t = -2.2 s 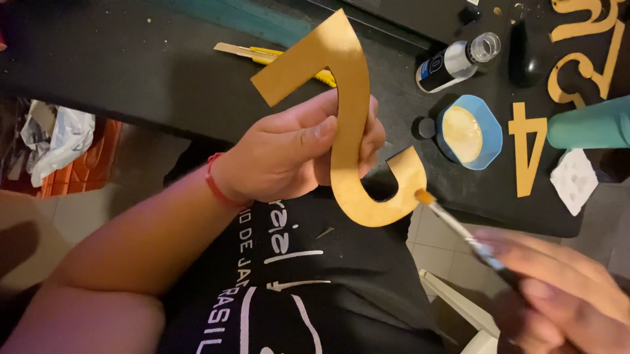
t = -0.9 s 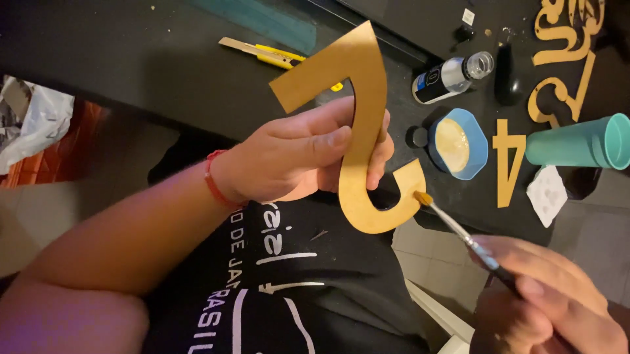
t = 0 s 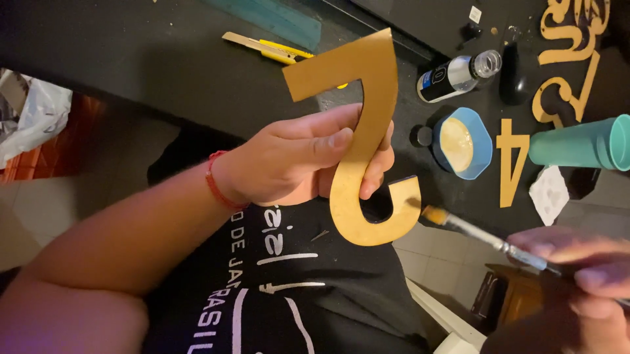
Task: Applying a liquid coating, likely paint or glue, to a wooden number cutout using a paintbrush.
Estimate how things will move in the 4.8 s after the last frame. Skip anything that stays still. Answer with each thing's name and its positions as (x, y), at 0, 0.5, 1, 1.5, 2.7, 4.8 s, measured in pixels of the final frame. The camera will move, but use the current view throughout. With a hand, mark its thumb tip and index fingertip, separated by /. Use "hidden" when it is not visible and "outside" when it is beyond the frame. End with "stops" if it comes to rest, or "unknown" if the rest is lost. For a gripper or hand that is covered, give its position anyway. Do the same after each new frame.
wooden number 2 cutout: (366, 140) (377, 151) (372, 153) (381, 154) (385, 151) (373, 146)
black-handled paintbrush: (539, 265) (539, 240) (543, 272) (496, 276) (531, 251) (530, 288)
left hand: (350, 137)/(387, 148) (362, 148)/(393, 165) (357, 147)/(389, 162) (365, 151)/(391, 166) (370, 152)/(394, 164) (359, 141)/(390, 156)
right hand: (597, 302)/(580, 283) (589, 263)/(573, 249) (587, 289)/(562, 266) (557, 299)/(544, 292) (569, 252)/(521, 232) (551, 332)/(530, 288)

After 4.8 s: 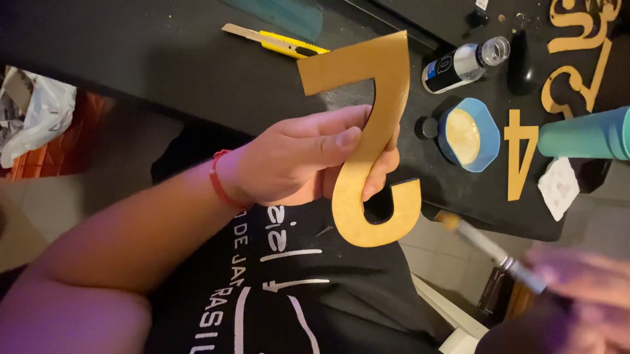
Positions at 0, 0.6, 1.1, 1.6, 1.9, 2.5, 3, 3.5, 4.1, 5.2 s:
wooden number 2 cutout: (373, 141) (374, 148) (377, 148) (376, 131) (377, 133) (370, 128) (372, 126) (375, 129) (378, 130) (382, 144)
black-handled paintbrush: (537, 285) (489, 264) (524, 230) (507, 271) (471, 269) (495, 280) (496, 287) (465, 291) (476, 264) (483, 268)
left hand: (358, 134)/(391, 151) (358, 145)/(389, 160) (362, 149)/(388, 160) (360, 131)/(388, 147) (362, 130)/(390, 145) (356, 126)/(387, 140) (357, 124)/(387, 138) (360, 124)/(390, 138) (361, 127)/(390, 141) (363, 141)/(392, 156)
right hand: (559, 330)/(537, 285) (530, 295)/(526, 281) (556, 263)/(553, 249) (569, 306)/(549, 285) (507, 292)/(492, 270) (528, 292)/(488, 270) (530, 305)/(493, 274) (515, 319)/(480, 285) (509, 294)/(486, 267) (535, 292)/(498, 272)

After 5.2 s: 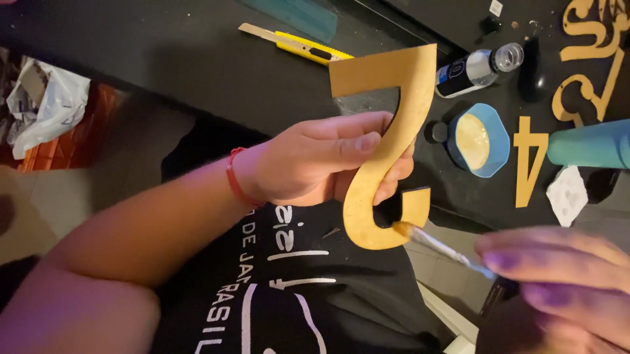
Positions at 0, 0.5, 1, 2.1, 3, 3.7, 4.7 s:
wooden number 2 cutout: (395, 147) (398, 148) (399, 152) (395, 150) (401, 161) (406, 167) (402, 168)
black-handled paintbrush: (489, 273) (529, 241) (554, 262) (432, 277) (395, 280) (400, 290) (429, 304)
left hand: (376, 142)/(404, 158) (381, 144)/(408, 160) (383, 148)/(405, 162) (375, 148)/(399, 160) (386, 156)/(413, 161) (390, 165)/(414, 166) (381, 166)/(409, 186)
right hand: (541, 299)/(505, 277) (549, 245)/(526, 230) (543, 266)/(544, 269) (457, 292)/(435, 269) (402, 319)/(416, 314) (414, 320)/(405, 281) (462, 340)/(432, 296)

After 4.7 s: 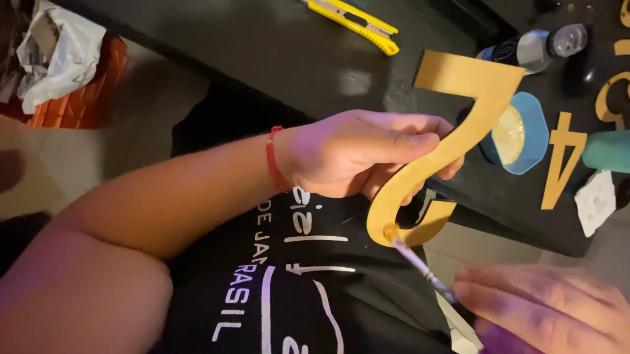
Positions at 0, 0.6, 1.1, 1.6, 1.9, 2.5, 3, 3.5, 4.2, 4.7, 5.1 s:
wooden number 2 cutout: (449, 149) (459, 153) (454, 161) (458, 149) (463, 155) (453, 163) (448, 171) (443, 192) (457, 182) (457, 186) (461, 200)
black-handled paintbrush: (453, 299) (464, 279) (481, 264) (440, 267) (556, 213) (594, 227) (601, 230) (572, 246) (548, 239) (589, 274) outside
left hand: (430, 143)/(450, 172) (440, 147)/(458, 171) (436, 153)/(457, 178) (437, 136)/(453, 174) (442, 139)/(457, 180) (438, 147)/(456, 178) (439, 153)/(445, 195) (436, 182)/(447, 209) (448, 174)/(465, 178) (452, 166)/(466, 193) (447, 185)/(468, 213)
right hand: (485, 340)/(457, 291) outside/(474, 274) (517, 295)/(494, 256) (466, 294)/(453, 264) (629, 273)/(587, 232) outside/(604, 245) (625, 263)/outside outside/(601, 267) (536, 291)/(592, 271) outside/(609, 265) outside

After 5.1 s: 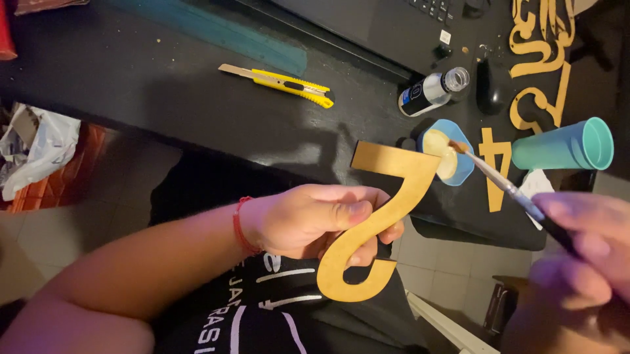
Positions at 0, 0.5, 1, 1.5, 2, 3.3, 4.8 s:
wooden number 2 cutout: (382, 218) (387, 229) (388, 224) (383, 225) (383, 222) (385, 221) (403, 199)
black-handled paintbrush: (539, 215) (484, 276) (497, 243) (453, 296) (495, 290) (478, 244) (563, 218)
left hand: (365, 209)/(393, 227) (373, 220)/(390, 237) (375, 220)/(396, 233) (369, 221)/(392, 236) (364, 219)/(407, 232) (372, 216)/(386, 231) (396, 206)/(413, 204)
right hand: (575, 260)/(566, 224) (529, 302)/(496, 259) (515, 293)/(524, 255) (495, 353)/(467, 285) (536, 329)/(513, 280) (541, 288)/(524, 266) (605, 226)/(581, 228)

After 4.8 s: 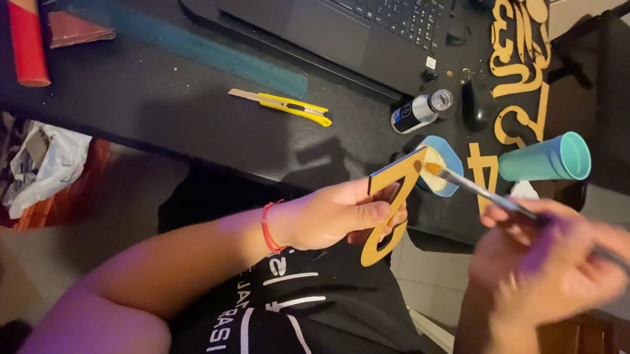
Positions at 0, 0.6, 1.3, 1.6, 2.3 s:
wooden number 2 cutout: (397, 204) (396, 193) (402, 194) (398, 191) (414, 200)
black-handled paintbrush: (534, 215) (487, 234) (526, 230) (462, 266) (542, 265)
left hand: (390, 209)/(405, 208) (390, 201)/(404, 193) (395, 202)/(403, 203) (392, 197)/(407, 182) (411, 185)/(428, 199)
right hand: (566, 220)/(550, 224) (523, 239)/(517, 245) (558, 232)/(569, 243) (512, 293)/(510, 270) (563, 329)/(585, 296)

